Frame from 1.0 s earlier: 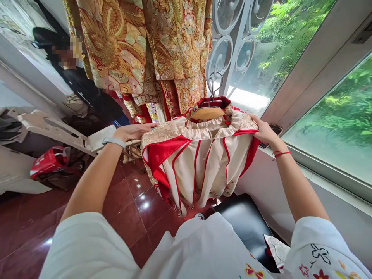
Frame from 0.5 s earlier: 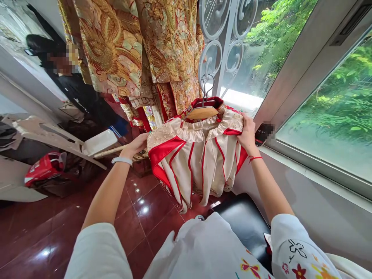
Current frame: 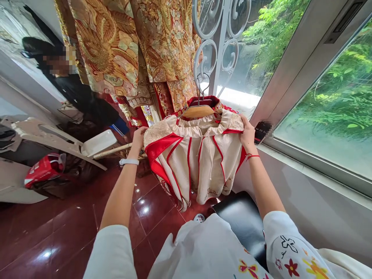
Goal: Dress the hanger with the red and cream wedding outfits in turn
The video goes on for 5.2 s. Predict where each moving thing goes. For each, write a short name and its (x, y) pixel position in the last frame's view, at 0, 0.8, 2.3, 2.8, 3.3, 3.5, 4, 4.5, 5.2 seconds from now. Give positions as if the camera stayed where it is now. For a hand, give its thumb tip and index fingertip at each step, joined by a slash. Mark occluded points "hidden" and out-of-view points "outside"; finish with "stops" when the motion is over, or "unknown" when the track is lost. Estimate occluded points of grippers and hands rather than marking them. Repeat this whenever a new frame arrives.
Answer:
cream skirt with red stripes and drawstring: (195, 156) (197, 153) (202, 158) (203, 156) (203, 155) (203, 157) (202, 153) (200, 155) (198, 153)
left hand: (148, 129)/(148, 129) (209, 157)/(211, 161) (178, 120)/(176, 122) (183, 122)/(180, 123) (187, 118)/(188, 125) (186, 114)/(185, 121) (201, 153)/(200, 152) (199, 176)/(201, 188) (205, 174)/(195, 188)
right hand: (240, 128)/(237, 115) (238, 143)/(244, 121) (187, 141)/(196, 143) (185, 140)/(196, 145) (192, 137)/(203, 141) (197, 138)/(205, 141) (196, 142)/(204, 146) (191, 133)/(191, 134) (203, 150)/(200, 151)

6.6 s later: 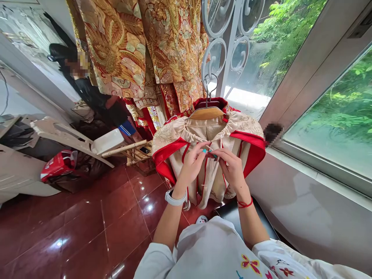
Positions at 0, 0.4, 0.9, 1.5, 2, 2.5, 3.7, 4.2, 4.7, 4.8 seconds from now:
left hand: (206, 151)/(213, 145) (205, 150)/(211, 143) (202, 153)/(200, 148) (196, 158)/(194, 159) (169, 183)/(170, 184) (127, 173)/(122, 175) (192, 130)/(185, 139) (195, 142)/(193, 140) (205, 136)/(211, 130) (205, 137)/(212, 131)
right hand: (218, 157)/(207, 156) (218, 159)/(206, 156) (210, 164)/(201, 160) (210, 165)/(204, 166) (221, 162)/(214, 167) (235, 139)/(235, 147) (225, 129)/(225, 127) (225, 146)/(221, 144) (200, 137)/(202, 141) (202, 138)/(202, 142)

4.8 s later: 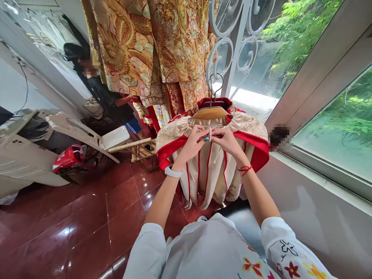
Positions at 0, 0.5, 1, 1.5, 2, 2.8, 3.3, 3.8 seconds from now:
left hand: (208, 137)/(216, 131) (206, 139)/(209, 140) (192, 139)/(196, 144) (202, 139)/(198, 142) (198, 145)/(199, 146) (167, 131)/(166, 131) (174, 140)/(165, 129) (176, 137)/(168, 125)
right hand: (205, 137)/(205, 142) (207, 138)/(207, 142) (235, 127)/(230, 131) (227, 135)/(230, 137) (229, 149)/(231, 150) (259, 124)/(251, 114) (244, 137)/(250, 120) (247, 124)/(245, 110)

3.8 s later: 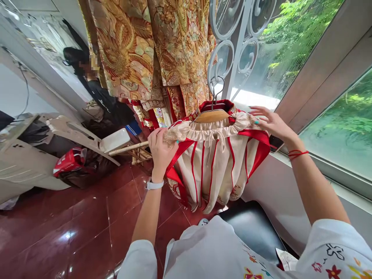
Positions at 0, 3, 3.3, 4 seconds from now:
cream embroidered jacket with red trim: (287, 260) (227, 220) (220, 213) (222, 217)
left hand: (177, 140)/(169, 128) (211, 207)/(209, 193) (228, 239)/(239, 227) (197, 207)/(191, 211)
right hand: (249, 125)/(247, 112) (244, 229)/(232, 211) (230, 206)/(229, 206) (242, 208)/(230, 207)

